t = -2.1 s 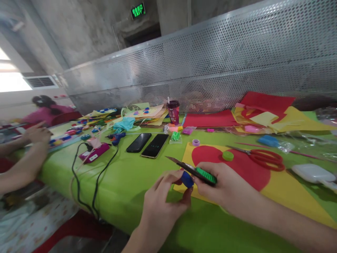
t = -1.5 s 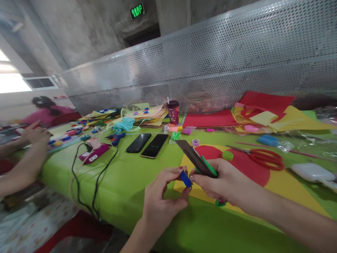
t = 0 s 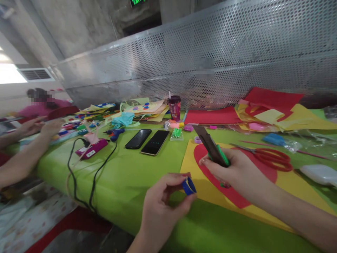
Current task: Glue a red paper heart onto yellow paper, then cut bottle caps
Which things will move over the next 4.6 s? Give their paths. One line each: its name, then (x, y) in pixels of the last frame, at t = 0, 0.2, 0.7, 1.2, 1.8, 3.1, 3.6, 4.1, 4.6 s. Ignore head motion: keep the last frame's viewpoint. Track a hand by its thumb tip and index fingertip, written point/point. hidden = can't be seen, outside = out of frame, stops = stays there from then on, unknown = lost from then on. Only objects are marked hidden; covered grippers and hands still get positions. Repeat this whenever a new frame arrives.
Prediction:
blue bottle cap: (189, 186) (184, 180) (148, 172) (159, 182) (158, 182) (161, 183) (156, 181) (160, 183) (161, 186)
green utility knife: (216, 153) (212, 160) (178, 220) (185, 181) (183, 184) (185, 186) (187, 180) (190, 181) (191, 182)
left hand: (193, 194)/(186, 184) (187, 190)/(180, 178) (146, 175)/(146, 166) (158, 191)/(156, 178) (158, 197)/(153, 179) (160, 196)/(158, 177) (157, 188)/(159, 176) (163, 190)/(159, 178) (163, 193)/(162, 182)
right hand: (200, 162)/(209, 170) (195, 168)/(201, 178) (161, 248)/(172, 228) (182, 185)/(179, 177) (184, 190)/(172, 178) (189, 194)/(173, 178) (192, 185)/(179, 173) (193, 186)/(179, 173) (192, 188)/(181, 176)

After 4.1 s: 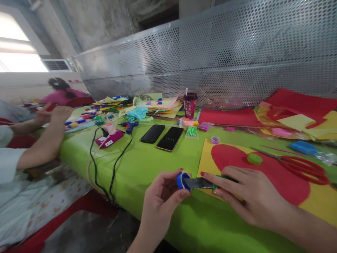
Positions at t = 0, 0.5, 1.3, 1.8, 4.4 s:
blue bottle cap: (184, 181) (185, 184) (185, 185) (181, 181) (209, 178)
green utility knife: (215, 183) (216, 185) (215, 185) (226, 174) (213, 158)
red-handled scissors: (291, 163) (291, 163) (291, 163) (291, 163) (250, 186)
left hand: (188, 188)/(182, 176) (189, 192)/(185, 181) (189, 193)/(186, 181) (184, 184)/(184, 177) (216, 187)/(205, 175)
right hand: (219, 188)/(203, 174) (219, 190)/(205, 176) (219, 191)/(203, 175) (228, 181)/(213, 166) (259, 185)/(259, 189)

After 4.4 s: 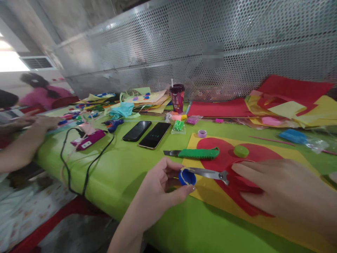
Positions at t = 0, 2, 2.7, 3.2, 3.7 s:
red-handled scissors: (237, 180) (245, 194) (245, 190) (239, 191) (235, 192)
left hand: (194, 187)/(183, 174) (185, 186)/(183, 168) (184, 184)/(184, 175) (186, 182)/(183, 177) (185, 178)/(180, 170)
right hand: (244, 180)/(244, 184) (241, 205)/(259, 216) (236, 189)/(255, 217) unknown

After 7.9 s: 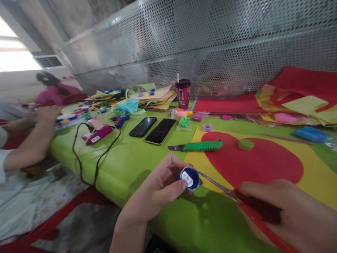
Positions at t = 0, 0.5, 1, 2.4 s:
blue bottle cap: (190, 179) (190, 176) (191, 176) (169, 149)
red-handled scissors: hidden hidden (243, 197) (244, 213)
left hand: (187, 180)/(188, 174) (186, 179)/(191, 170) (188, 178)/(193, 168) (168, 150)/(169, 146)

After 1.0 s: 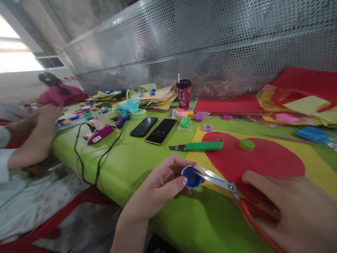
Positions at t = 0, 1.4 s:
blue bottle cap: (192, 176) (170, 149)
red-handled scissors: (244, 197) (245, 214)
left hand: (189, 178)/(194, 168) (169, 150)/(170, 146)
right hand: (245, 194)/(251, 204) (241, 209)/(245, 212)

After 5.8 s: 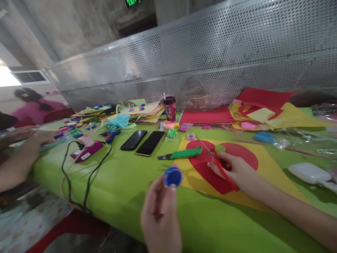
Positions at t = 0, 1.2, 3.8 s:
blue bottle cap: hidden (176, 172) (179, 183)
red-handled scissors: (219, 165) (215, 176) hidden
right hand: (208, 164)/(211, 165) (217, 176)/(219, 179) unknown

